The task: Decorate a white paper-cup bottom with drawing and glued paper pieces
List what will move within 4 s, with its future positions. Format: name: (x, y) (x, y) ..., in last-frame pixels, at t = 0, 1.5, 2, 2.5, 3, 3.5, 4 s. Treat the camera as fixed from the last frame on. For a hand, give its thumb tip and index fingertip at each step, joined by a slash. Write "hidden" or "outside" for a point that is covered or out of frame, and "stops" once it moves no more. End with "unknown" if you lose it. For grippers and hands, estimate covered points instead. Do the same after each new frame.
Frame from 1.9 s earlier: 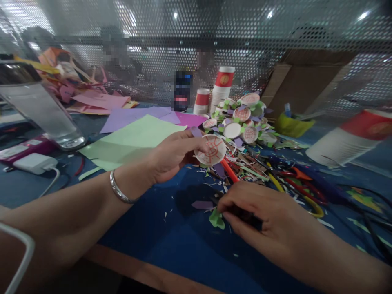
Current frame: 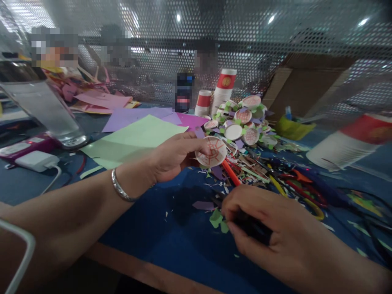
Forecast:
white paper-cup bottom with red drawing and purple tabs: (211, 152) (216, 169) (220, 176) (221, 179) (220, 174) (221, 176) (222, 176)
small green paper piece: (224, 226) (236, 194) (229, 201) (229, 205) (228, 197) stops
left hand: (214, 153)/(213, 151) (220, 169)/(221, 149) (228, 178)/(225, 152) stops
right hand: (236, 222)/(232, 230) (232, 191)/(236, 169) (231, 197)/(233, 162) (229, 198)/(229, 163) (229, 195)/(232, 163) stops

